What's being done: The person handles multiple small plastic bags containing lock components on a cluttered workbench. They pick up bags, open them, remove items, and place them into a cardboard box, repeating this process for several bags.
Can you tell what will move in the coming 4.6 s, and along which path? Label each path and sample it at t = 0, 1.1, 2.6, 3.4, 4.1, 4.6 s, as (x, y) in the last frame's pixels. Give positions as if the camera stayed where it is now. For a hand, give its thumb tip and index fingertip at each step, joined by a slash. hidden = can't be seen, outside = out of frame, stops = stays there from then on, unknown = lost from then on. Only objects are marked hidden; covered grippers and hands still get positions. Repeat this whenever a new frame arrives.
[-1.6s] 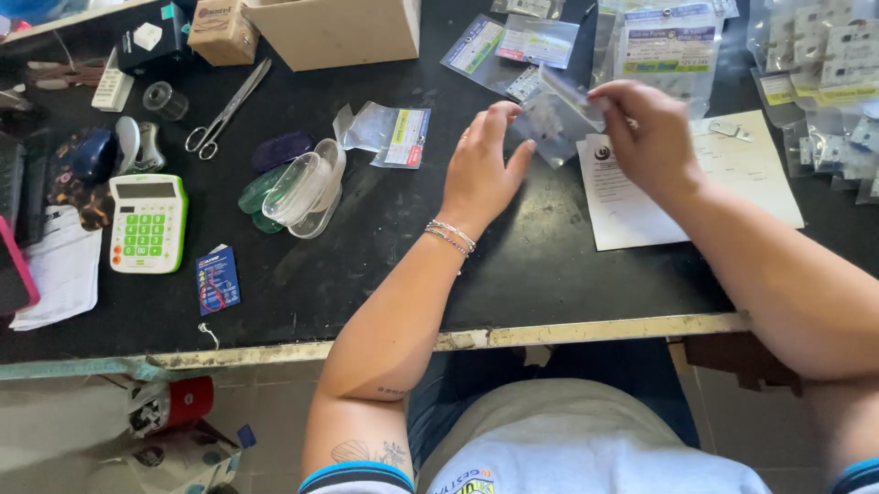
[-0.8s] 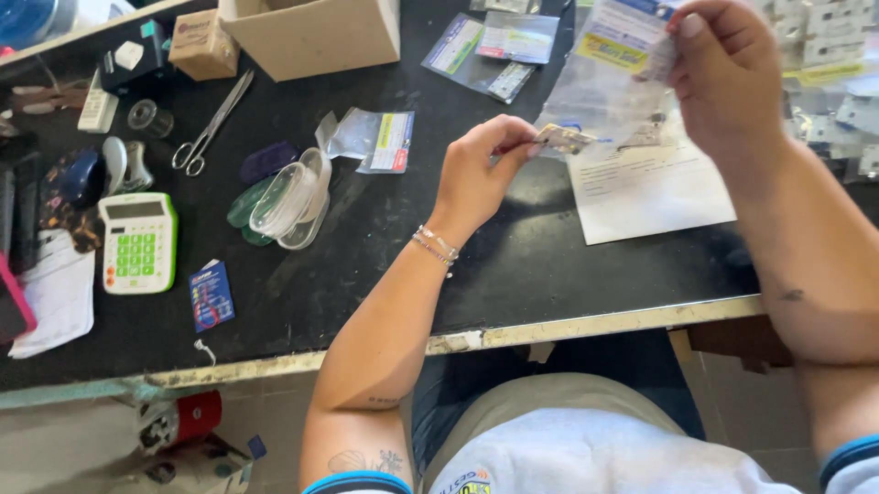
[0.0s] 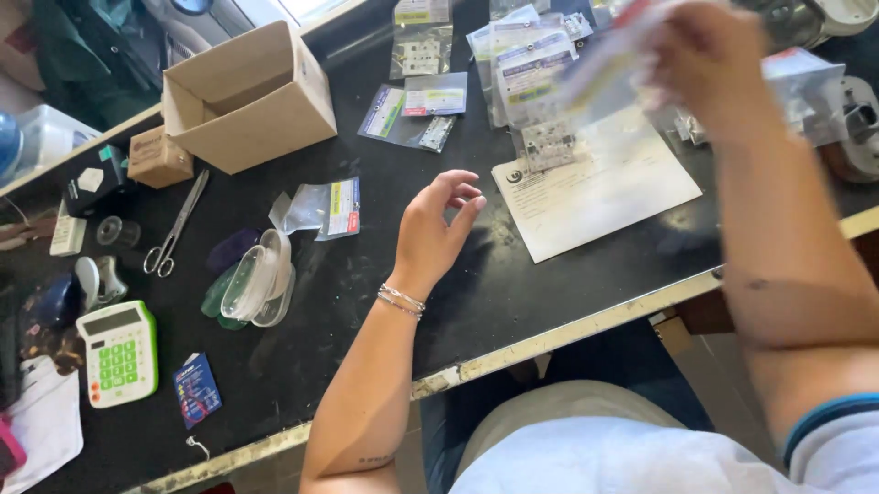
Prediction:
clear parts bag with yellow and red label: (611, 62) hidden (780, 96) (780, 96) hidden hidden
clear parts bag with red and blue label: (434, 97) (434, 97) (479, 182) (641, 171) (775, 100) (768, 116)
left hand: (479, 198)/(474, 181) (486, 205)/(486, 190) (532, 223)/(482, 181) (506, 226)/(535, 183) (495, 204)/(514, 166) (543, 253)/(538, 205)
right hand: (668, 40)/(653, 40) (677, 79)/(674, 64) (497, 152)/(484, 137) (681, 152)/(667, 164) (836, 71)/(857, 33) (530, 123)/(529, 99)

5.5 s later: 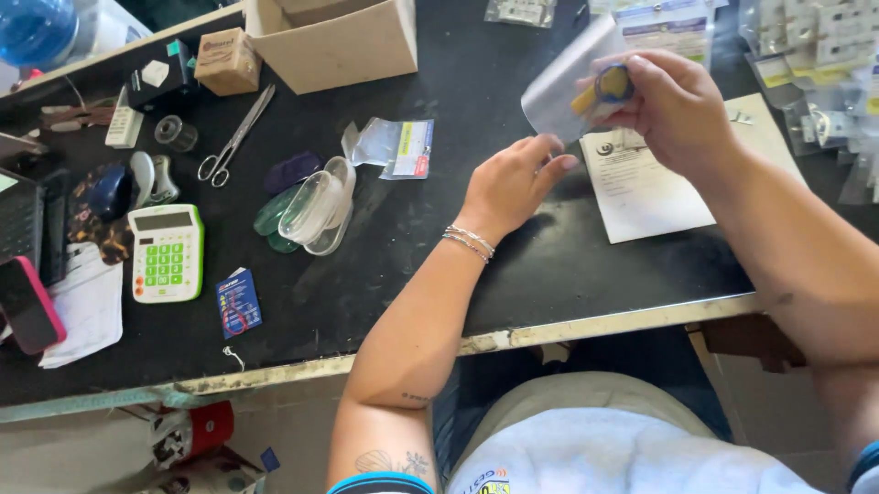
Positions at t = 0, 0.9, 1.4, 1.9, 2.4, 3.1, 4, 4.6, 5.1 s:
clear parts bag with green label: (577, 82) (660, 180) outside outside outside hidden hidden hidden hidden
clear bag with yellow-backed circuit board: (521, 11) (521, 11) (521, 11) (521, 11) (521, 11) outside (582, 84) (529, 146) (588, 238)
left hand: (569, 158)/(555, 155) (615, 180)/(632, 175) (628, 196)/(637, 177) (631, 201)/(641, 179) (626, 229)/(614, 139) (572, 178)/(552, 195) (558, 152)/(562, 141) (506, 123)/(521, 143) (602, 198)/(601, 210)
right hand: (629, 60)/(596, 69) (690, 187)/(676, 188) outside outside (794, 146)/(657, 120) (485, 35)/outside (640, 75)/(600, 78) (572, 182)/(573, 168) (610, 201)/(584, 194)

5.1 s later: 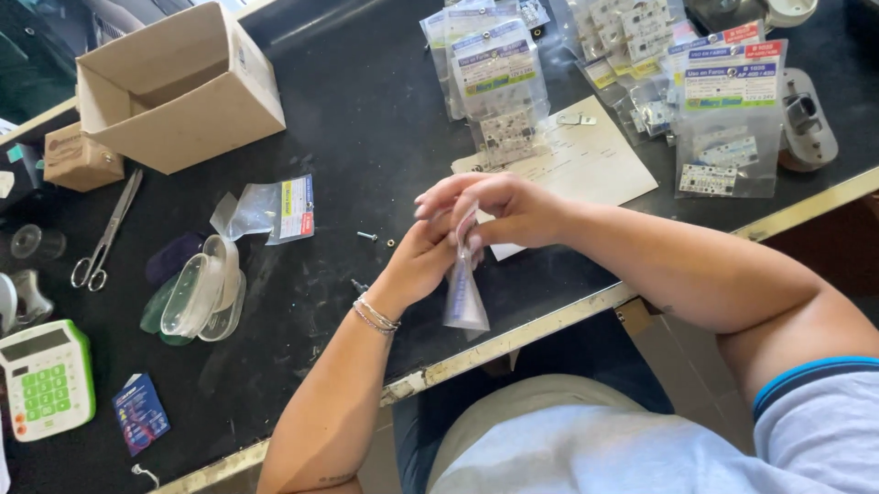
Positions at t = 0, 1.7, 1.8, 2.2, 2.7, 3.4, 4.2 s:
bunch of bagged circuit boards: (625, 36) hidden hidden (415, 164) (411, 209) (393, 308) (411, 233)
small labelled bag with circuit board: hidden hidden hidden (410, 252) (410, 252) (403, 210) (424, 210)
left hand: (471, 230)/(473, 243) (452, 202)/(430, 158) (449, 213)/(404, 148) (395, 185)/(375, 145) (395, 192)/(399, 173) (381, 294)/(398, 262) (383, 197)/(387, 187)

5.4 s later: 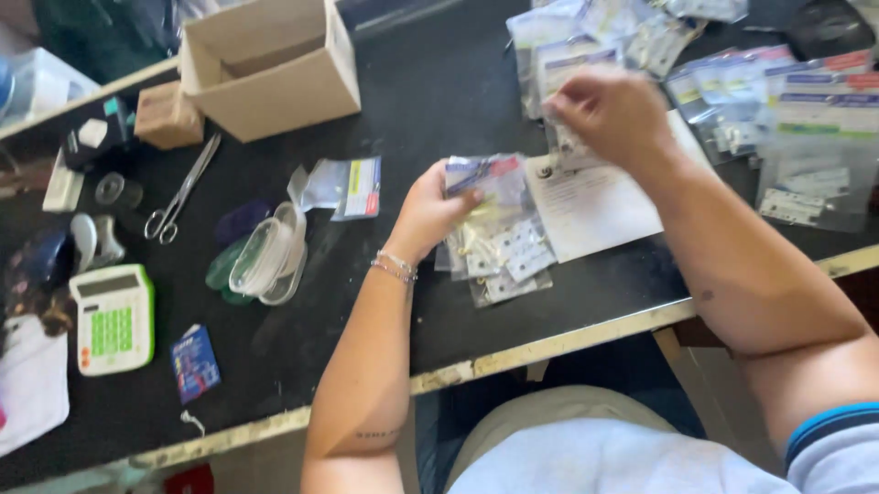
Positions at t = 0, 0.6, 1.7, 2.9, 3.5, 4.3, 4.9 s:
clear bag with yellow board and wires: (646, 36) (646, 36) (819, 27) (819, 118) (819, 118) (819, 118) hidden
clear bag with blue header: (711, 7) (711, 7) (711, 7) (711, 7) outside hidden hidden
left hand: (484, 194)/(475, 175) (488, 207)/(489, 190) (486, 207)/(491, 192) (486, 200)/(482, 174) stops
right hand: (550, 106)/(561, 104) (717, 29)/outside outside (645, 25)/(654, 7) outside (625, 43)/(641, 43) (676, 26)/outside

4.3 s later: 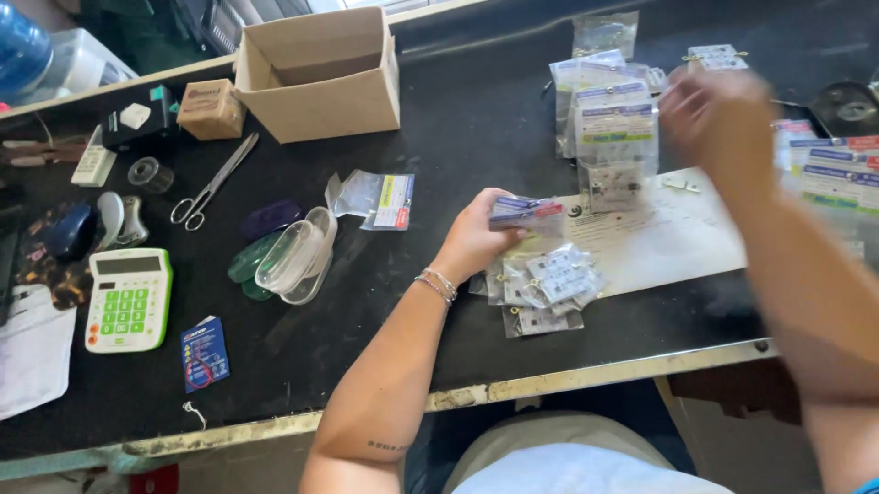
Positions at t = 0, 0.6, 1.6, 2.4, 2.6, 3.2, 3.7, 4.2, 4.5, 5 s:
bunch of bagged circuit boards: (540, 269) (534, 264) (534, 297) stops
circuit board with blue wires: (716, 58) (702, 58) (598, 227) (542, 198) (547, 207) (548, 215) (551, 218) (556, 225) (551, 228) (569, 219)
circuit board with brown wires: hidden hidden (637, 199) (600, 160) (580, 196) (556, 216) (562, 213) (565, 219) (560, 222) (584, 214)
left hand: (523, 236)/(515, 206) (517, 235)/(514, 206) (542, 216)/(534, 181) (526, 215)/(525, 189) (533, 215)/(532, 191) (553, 225)/(539, 175) (569, 241)/(559, 195) (573, 251)/(565, 196) (569, 249)/(563, 207) (504, 213)/(479, 157)
right hand: (664, 102)/(679, 104) (704, 91)/(745, 65) (649, 261)/(619, 257) (626, 182)/(583, 182) (607, 209)/(548, 209) (571, 240)/(546, 197) (569, 239)/(546, 228) (573, 230)/(567, 231) (575, 240)/(554, 235) (564, 247)/(558, 227)

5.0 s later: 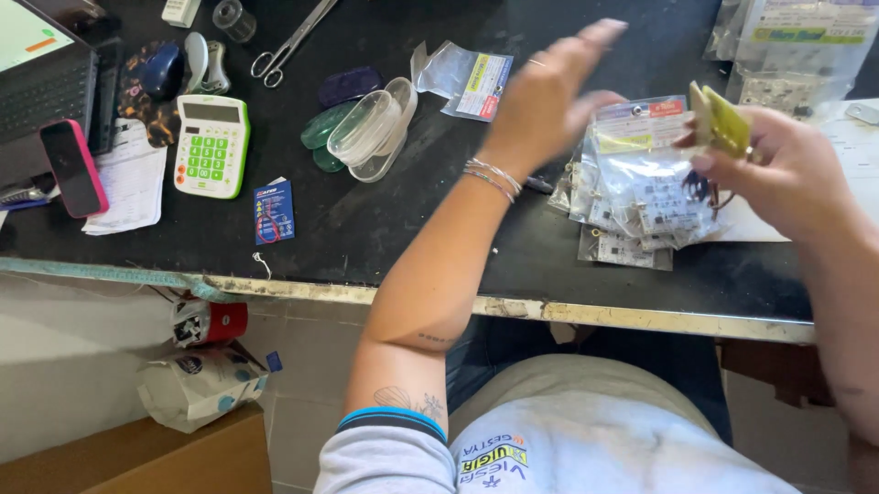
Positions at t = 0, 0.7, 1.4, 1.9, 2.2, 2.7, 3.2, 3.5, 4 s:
circuit board with blue wires: (711, 121) (653, 164) stops
circuit board with brown wires: (728, 121) (731, 126) hidden hidden hidden hidden (725, 154) (725, 154) hidden
empty clear bag with red and yellow label: (464, 78) (445, 59) (676, 53) (652, 35) (671, 54) (669, 60) (707, 53) (704, 52) (697, 53)
left hand: (616, 110)/(609, 26) (461, 75)/(479, 40) (627, 69)/(631, 28) (652, 100)/(672, 69) (630, 83)/(641, 50) (669, 132)/(660, 54) (643, 108)/(622, 20) (665, 119)/(652, 39) (647, 117)/(665, 63)
right hand: (688, 158)/(685, 135) (694, 167)/(738, 103) (669, 127)/(670, 107) (657, 124)/(651, 124) (671, 107)/(666, 128) (673, 102)/(668, 124) (709, 88)/(688, 81) (719, 81)/(706, 89) (678, 103)/(682, 123)

